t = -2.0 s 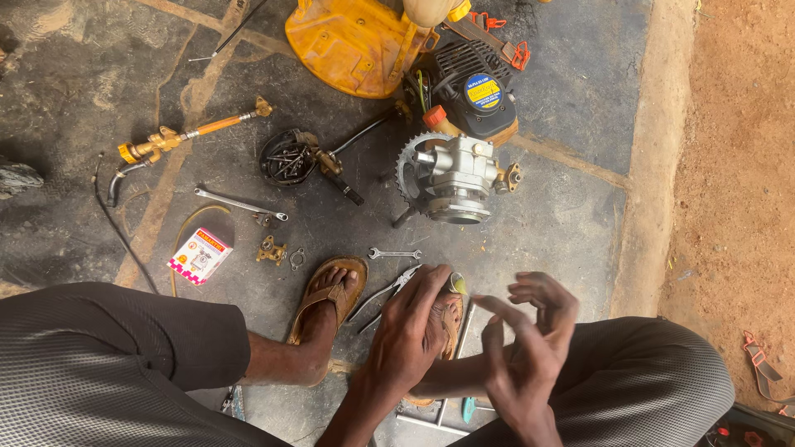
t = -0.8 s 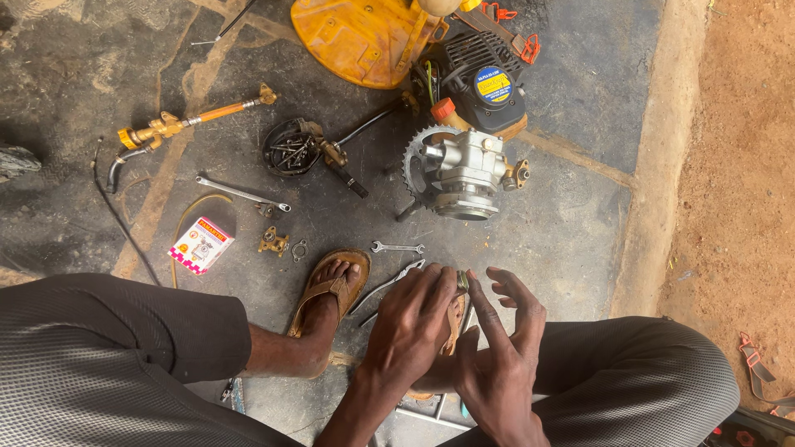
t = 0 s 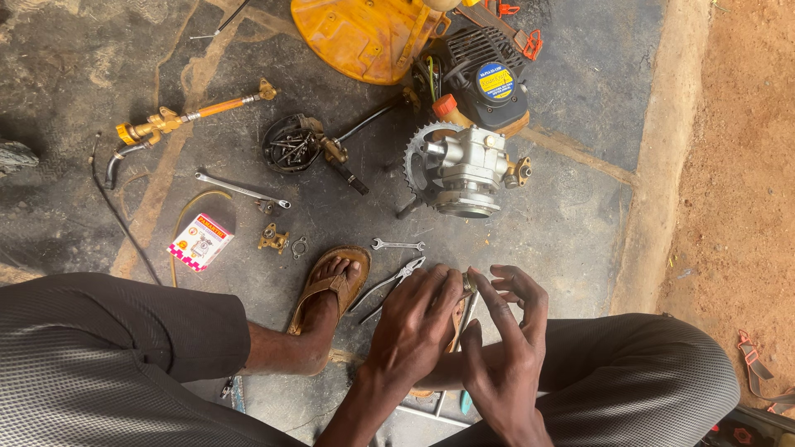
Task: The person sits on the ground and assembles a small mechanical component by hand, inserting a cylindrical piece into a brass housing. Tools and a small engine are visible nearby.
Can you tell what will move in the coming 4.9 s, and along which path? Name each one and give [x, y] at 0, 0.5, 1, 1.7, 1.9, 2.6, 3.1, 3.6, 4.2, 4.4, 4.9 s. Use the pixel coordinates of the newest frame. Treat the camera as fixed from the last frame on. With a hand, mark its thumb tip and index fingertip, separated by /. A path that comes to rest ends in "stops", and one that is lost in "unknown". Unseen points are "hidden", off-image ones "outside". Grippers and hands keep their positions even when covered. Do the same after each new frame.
small greased metal plunger: [467, 283] [469, 286] [462, 282] [461, 281] [459, 280] [460, 283] [463, 286] [469, 292] [478, 299] [476, 296] [466, 289]
left hand: [452, 298]/[454, 272] [454, 293]/[461, 277] [454, 290]/[453, 271] [452, 289]/[453, 271] [444, 290]/[448, 267] [445, 291]/[451, 269] [452, 293]/[455, 274] [462, 297]/[461, 280] [465, 305]/[471, 287] [468, 302]/[469, 286] [460, 293]/[461, 287]
right hand: [475, 331]/[475, 275] [487, 325]/[492, 272] [478, 326]/[471, 277] [477, 324]/[471, 276] [490, 323]/[483, 288] [484, 321]/[483, 279] [478, 322]/[482, 279] [488, 325]/[494, 289] [497, 346]/[481, 288] [506, 344]/[489, 286] [473, 331]/[472, 275]

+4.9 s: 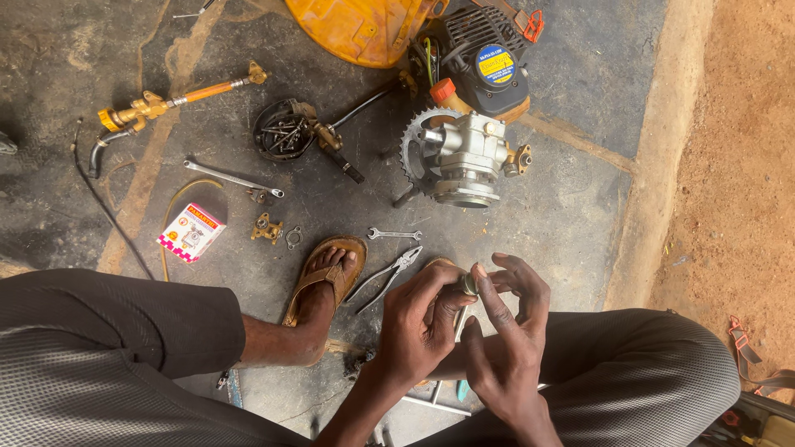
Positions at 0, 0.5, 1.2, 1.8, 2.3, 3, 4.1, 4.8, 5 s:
small greased metal plunger: [468, 283] [465, 281] [463, 279] [465, 283] [462, 282] [446, 261] [452, 261] [463, 268] [462, 272]
left hand: [462, 287]/[463, 282] [459, 283]/[463, 278] [458, 282]/[462, 279] [453, 289]/[460, 280] [455, 286]/[462, 283] [449, 270]/[458, 270] [451, 272]/[450, 276] [464, 279]/[465, 282] [463, 281]/[469, 277]
right hand: [474, 325]/[475, 270] [497, 319]/[505, 278] [485, 317]/[479, 277] [480, 361]/[474, 286] [502, 351]/[496, 300] [461, 330]/[468, 312] [460, 339]/[451, 286] [462, 333]/[488, 284] [458, 334]/[481, 273]

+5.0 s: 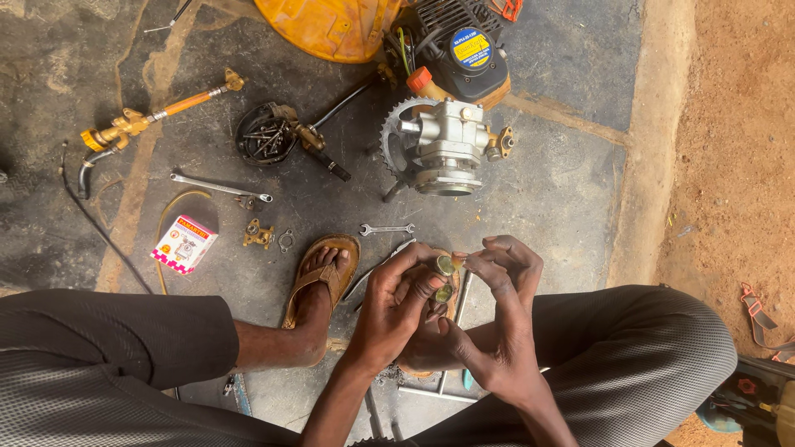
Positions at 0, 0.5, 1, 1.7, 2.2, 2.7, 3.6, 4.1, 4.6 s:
left hand: [443, 274]/[451, 270] [434, 270]/[442, 269] [424, 270]/[431, 263] [420, 288]/[429, 256] [427, 279]/[432, 258] [422, 283]/[432, 261] [434, 281]/[437, 263] [434, 282]/[439, 262] [435, 281]/[440, 271]
right hand: [445, 328]/[462, 265] [446, 318]/[451, 266] [464, 303]/[461, 270] [438, 330]/[452, 263] [445, 319]/[462, 263] [453, 323]/[465, 283] [457, 309]/[471, 270] [470, 309]/[474, 274] [461, 310]/[470, 265]

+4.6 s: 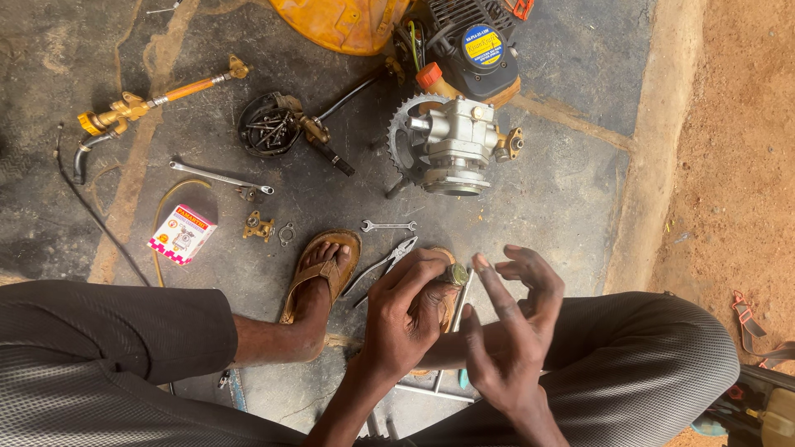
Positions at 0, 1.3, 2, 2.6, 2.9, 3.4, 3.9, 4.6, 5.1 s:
small greased metal plunger: [456, 274] [443, 264] [457, 266] [477, 286] [473, 288] [471, 293] [467, 299] stops
short cylindrical metal cap: hidden [444, 293] [479, 294] [495, 288] [487, 290] [484, 294] [479, 301] stops
left hand: [443, 279]/[449, 269] [442, 273]/[446, 269] [450, 274]/[455, 264] [443, 300]/[467, 273] [441, 303]/[463, 277] [444, 304]/[460, 290] [437, 313]/[460, 293] [439, 315]/[461, 303] [431, 303]/[457, 299]
right hand: [467, 309]/[479, 264] [459, 318]/[460, 275] [465, 305]/[507, 270] [485, 306]/[530, 252] [485, 310]/[518, 254] [484, 315]/[510, 262] [487, 319]/[496, 284] [483, 301]/[485, 261] [492, 289]/[485, 251]

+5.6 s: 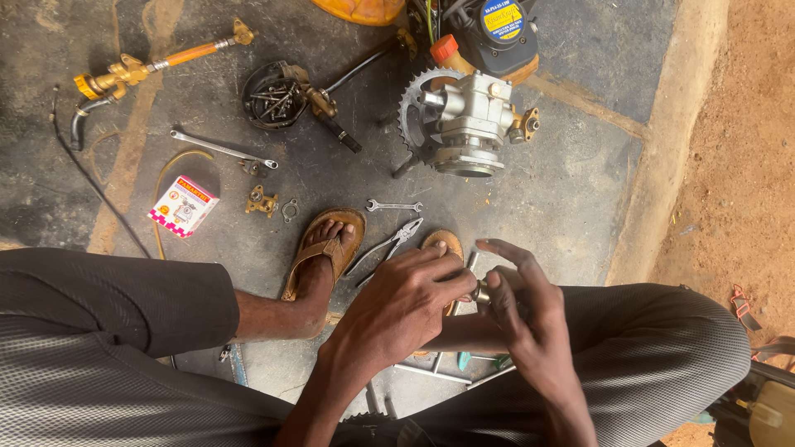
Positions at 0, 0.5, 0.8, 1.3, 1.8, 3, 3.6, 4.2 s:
short cylindrical metal cap: [486, 292] [480, 284] [482, 284] [486, 289] [486, 286] [479, 277] [489, 289] [486, 288]
right hand: [487, 277]/[482, 243] [482, 287]/[486, 253] [488, 291]/[508, 235] [492, 272]/[495, 235] [488, 290]/[492, 253] [483, 296]/[489, 249] [495, 269]/[477, 252] [488, 274]/[475, 252]

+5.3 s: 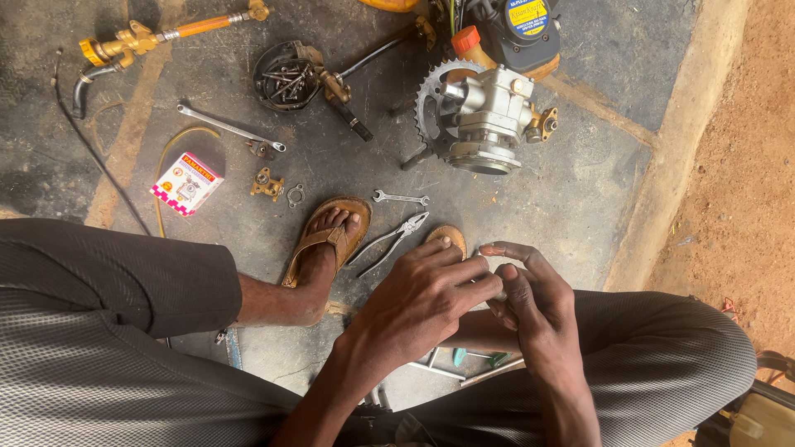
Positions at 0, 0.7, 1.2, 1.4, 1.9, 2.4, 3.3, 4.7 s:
small greased metal plunger: hidden [502, 280] [531, 274] [564, 264] [545, 264] [527, 269] [484, 293] [461, 293]
short cylindrical metal cap: [499, 292] [511, 283] [541, 276] [574, 271] [556, 270] [538, 274] [505, 294] [480, 295]
brass flanged housing: [266, 185] [266, 185] [266, 185] [266, 185] [268, 172] [273, 173] [421, 280] [430, 303]
left hand: [463, 297]/[494, 285] [470, 284]/[487, 255] [398, 200]/[389, 178] [314, 165]/[302, 151] [292, 176]/[244, 158] [296, 177]/[270, 159] [422, 235]/[427, 243] [425, 252]/[449, 264]
right hand: [506, 271]/[488, 252] [527, 265]/[508, 243] [561, 260]/[542, 233] [601, 252]/[582, 220] [581, 255]/[563, 222] [564, 261]/[544, 229] [515, 308]/[529, 254] [480, 319]/[513, 265]

